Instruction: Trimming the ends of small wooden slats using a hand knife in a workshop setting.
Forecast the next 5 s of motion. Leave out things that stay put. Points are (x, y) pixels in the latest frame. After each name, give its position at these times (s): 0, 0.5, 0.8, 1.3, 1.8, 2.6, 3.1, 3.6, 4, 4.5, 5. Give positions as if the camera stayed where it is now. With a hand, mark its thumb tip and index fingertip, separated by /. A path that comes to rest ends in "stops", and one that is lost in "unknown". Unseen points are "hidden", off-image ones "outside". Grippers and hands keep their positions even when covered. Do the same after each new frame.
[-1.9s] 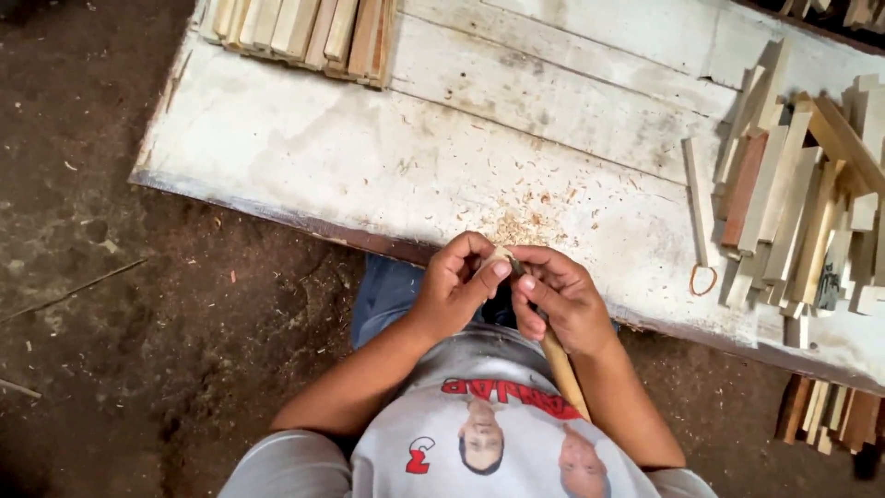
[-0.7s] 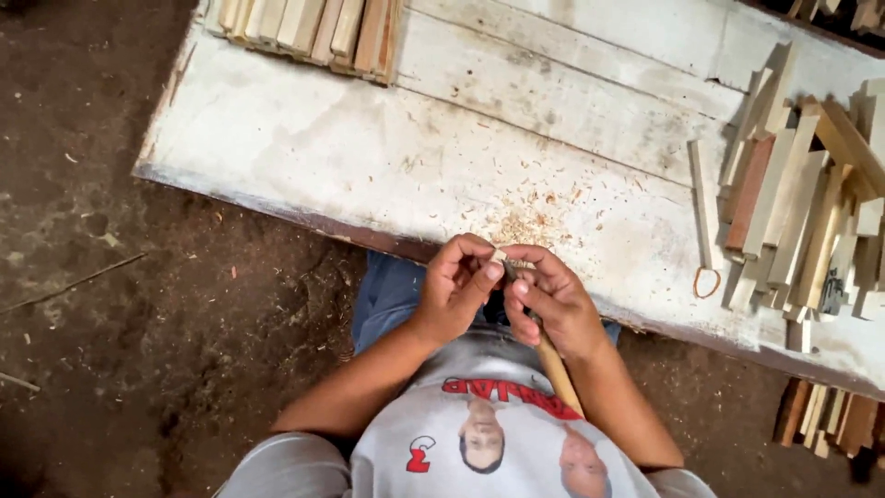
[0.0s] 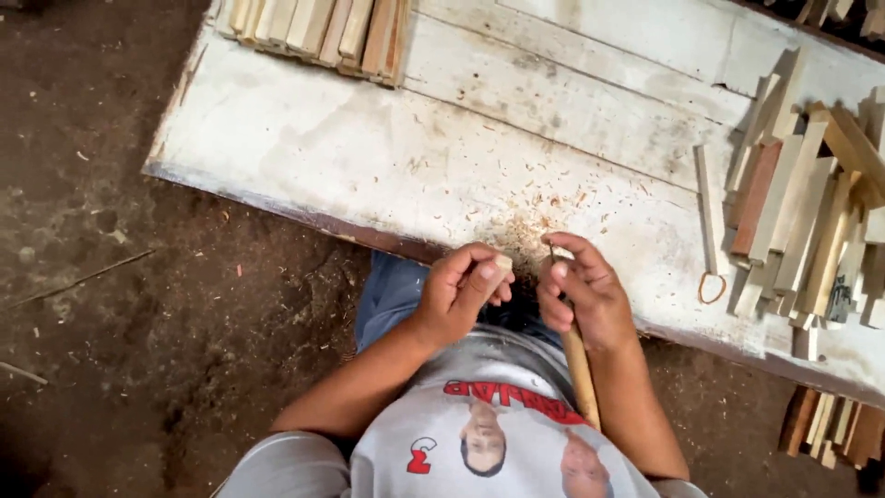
long wooden-handled knife: (574, 346) (557, 344) (558, 340) (459, 93) (520, 126) (729, 420) (653, 386) (588, 372) (591, 379) (591, 381) (582, 382)
pale wooden slat: (499, 267) (506, 288) (504, 263) (363, 13) (365, 3) stops
pale wooden slat: (709, 209) (709, 209) (709, 209) (709, 209) (709, 209) (697, 224) (585, 250) (545, 264) (544, 275) (543, 282) (532, 273)
left hand: (494, 264)/(507, 271) (500, 274)/(510, 286) (492, 249)/(505, 248) (346, 81)/(337, 67) (346, 26)/outside (721, 241)/(718, 239) (596, 259)/(596, 233) (543, 274)/(548, 245) (549, 287)/(548, 258) (549, 291)/(551, 259) (528, 281)/(530, 268)
right hand: (557, 269)/(548, 237) (531, 270)/(521, 243) (497, 274)/(504, 219) outside outside (811, 343)/(788, 297) (651, 305)/(648, 253) (563, 291)/(558, 253) (568, 301)/(564, 261) (570, 298)/(561, 268) (558, 306)/(547, 262)

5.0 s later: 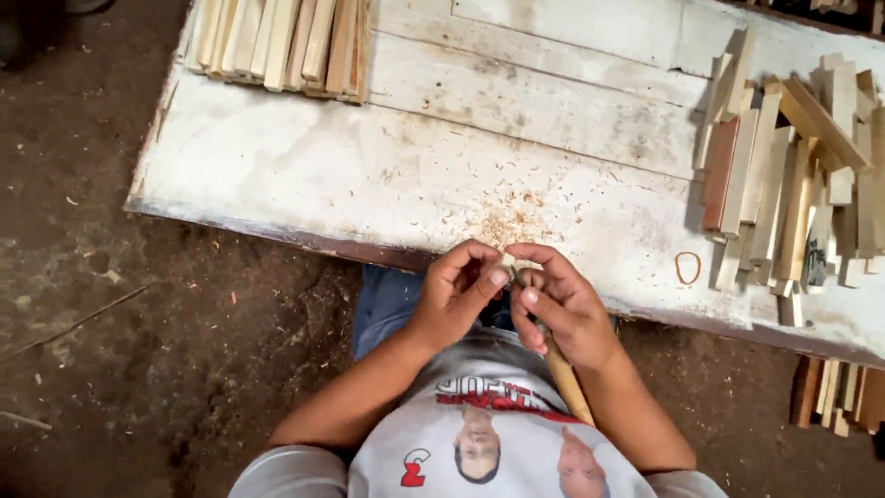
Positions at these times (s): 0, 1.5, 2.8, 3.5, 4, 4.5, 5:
long wooden-handled knife: (557, 364) (544, 356) (542, 350) (565, 344) (564, 342) (560, 332) (548, 334)
pale wooden slat: (503, 264) (485, 263) (486, 256) (464, 291) (455, 237) (481, 288) (490, 251)
left hand: (500, 272)/(501, 260) (488, 266)/(484, 281) (481, 257)/(488, 266) (453, 259)/(493, 273) (406, 216)/(396, 191) (508, 270)/(518, 272) (500, 255)/(502, 221)
right hand: (527, 292)/(513, 251) (508, 290)/(493, 255) (505, 288)/(492, 245) (541, 261)/(529, 230) (521, 281)/(524, 245) (518, 252)/(520, 208) (513, 267)/(507, 224)

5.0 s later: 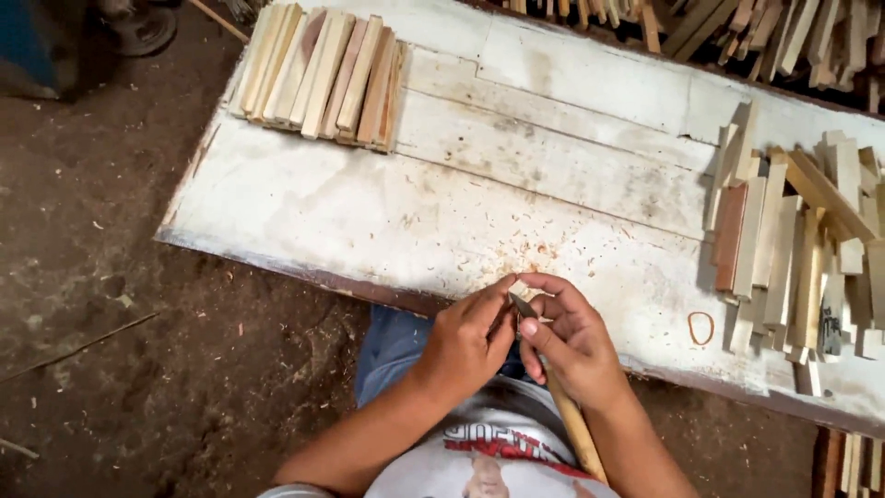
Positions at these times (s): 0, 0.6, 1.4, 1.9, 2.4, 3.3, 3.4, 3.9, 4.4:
long wooden-handled knife: (560, 393) (584, 382) (561, 397) (557, 392) (568, 393) (562, 397) (561, 400) (566, 390) (568, 374)
left hand: (514, 309)/(517, 276) (513, 321)/(514, 290) (503, 303)/(498, 299) (505, 304)/(497, 309) (512, 308)/(504, 298) (505, 306)/(504, 293) (503, 307)/(503, 293) (507, 306)/(507, 296) (495, 297)/(513, 306)
right hand: (527, 322)/(522, 279) (555, 294)/(545, 263) (527, 330)/(514, 283) (519, 325)/(502, 289) (532, 327)/(514, 284) (522, 325)/(508, 284) (521, 329)/(507, 284) (531, 322)/(510, 284) (539, 307)/(525, 276)

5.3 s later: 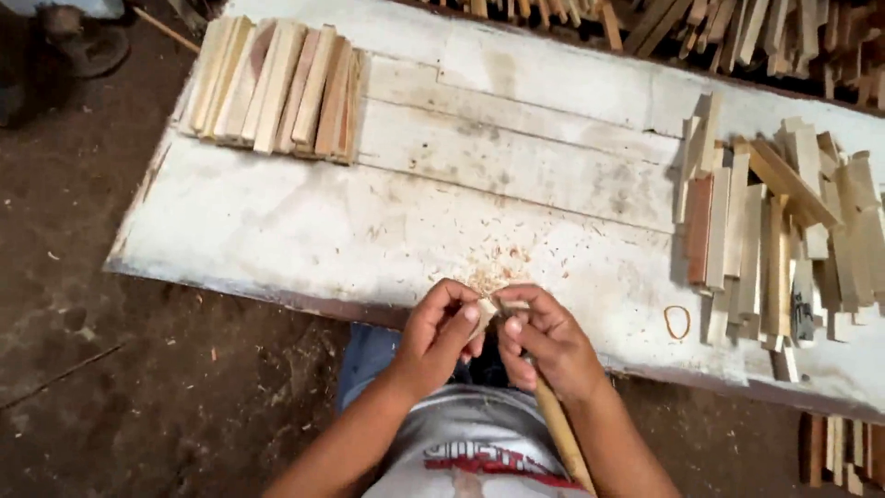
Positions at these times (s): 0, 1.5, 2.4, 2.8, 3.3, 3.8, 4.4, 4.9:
long wooden-handled knife: (549, 405) (418, 159) (704, 392) (717, 450) (654, 410) (592, 435) (578, 417) (550, 434)
pale wooden slat: (481, 314) (366, 115) (361, 121) stops
pale wooden slat: (709, 131) (709, 131) (709, 131) (722, 126) (586, 270) (538, 325) (504, 359) (490, 336)
left hand: (473, 308)/(481, 307) (367, 167)/(361, 174) (638, 224)/(637, 196) (709, 162)/(701, 153) (595, 256)/(599, 238) (528, 321)/(539, 290) (504, 354)/(510, 322) (482, 338)/(488, 308)
right hand: (513, 320)/(502, 291) (367, 72)/(379, 62) (689, 270)/(673, 207) (750, 360)/(725, 322) (666, 306)/(651, 269) (563, 344)/(553, 293) (551, 320)/(542, 290) (511, 354)/(500, 314)

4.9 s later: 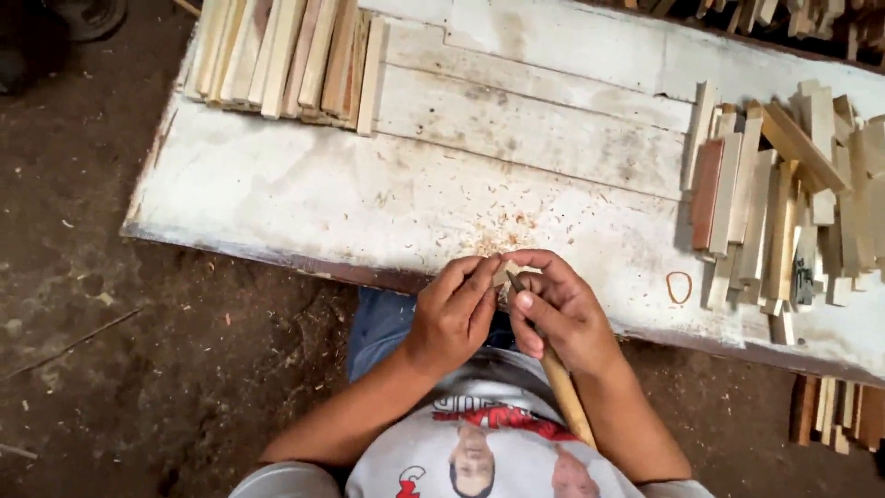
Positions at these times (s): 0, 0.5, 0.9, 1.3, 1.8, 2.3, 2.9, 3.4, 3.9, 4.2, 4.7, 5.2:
long wooden-handled knife: (555, 368) (564, 371) (555, 370) (561, 361) (560, 364) (546, 366) (546, 363) (544, 360) (575, 343) (557, 344) (559, 347) (548, 355)
pale wooden slat: (502, 273) (478, 271) (491, 276) (497, 270) (483, 273) (486, 270) (478, 277) (486, 260) (434, 295) (448, 266) (495, 249) (495, 251)
left hand: (492, 281)/(499, 253) (488, 272)/(495, 284) (507, 273)/(490, 297) (512, 268)/(501, 289) (498, 274)/(489, 270) (489, 281)/(482, 271) (496, 285)/(484, 272) (473, 251)/(490, 267) (426, 265)/(452, 317) (383, 237)/(409, 267) (498, 264)/(502, 225) (497, 265)/(498, 225)
right hand: (519, 296)/(510, 260) (539, 293)/(523, 247) (520, 304)/(506, 264) (531, 290)/(517, 261) (529, 289)/(514, 242) (511, 298)/(498, 264) (511, 291)/(498, 263) (508, 289)/(496, 251) (558, 254)/(549, 226) (519, 270)/(512, 244) (519, 249)/(518, 209) (514, 282)/(510, 237)

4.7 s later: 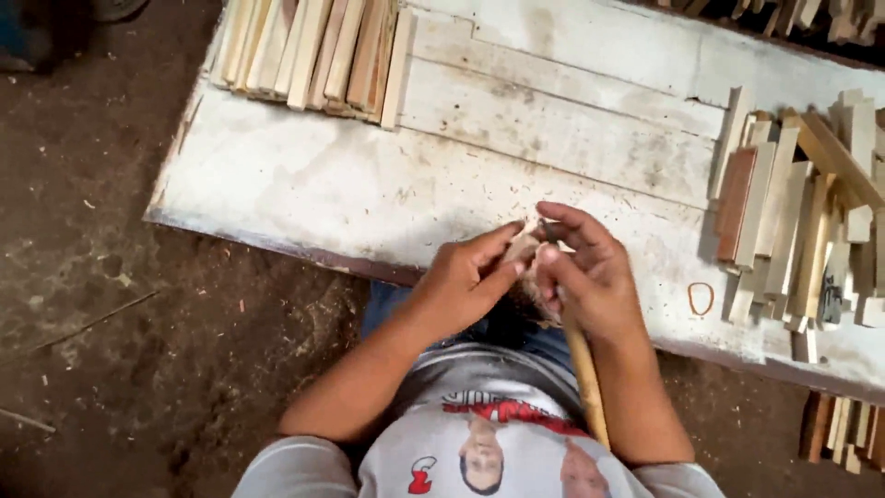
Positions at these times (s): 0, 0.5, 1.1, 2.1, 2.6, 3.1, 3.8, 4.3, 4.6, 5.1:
long wooden-handled knife: (579, 353) (569, 361) (576, 353) (560, 367) (561, 369) (565, 365) (560, 364) (559, 359) (566, 358) (556, 358)
pale wooden slat: (519, 250) (521, 253) (522, 249) (491, 268) (492, 270) (508, 260) (504, 260) (506, 262) (498, 262) (506, 257)
left hand: (520, 265)/(525, 226) (521, 267)/(524, 226) (525, 259)/(526, 223) (504, 270)/(495, 269) (508, 270)/(496, 271) (503, 261)/(509, 257) (511, 275)/(496, 255) (516, 274)/(502, 256) (493, 253)/(508, 251) (498, 257)/(505, 254)
right hand: (542, 251)/(542, 210) (537, 285)/(534, 239) (549, 271)/(536, 236) (524, 293)/(511, 258) (524, 297)/(511, 254) (537, 289)/(527, 254) (525, 291)/(516, 256) (527, 286)/(516, 251) (539, 279)/(527, 240) (526, 288)/(517, 250)

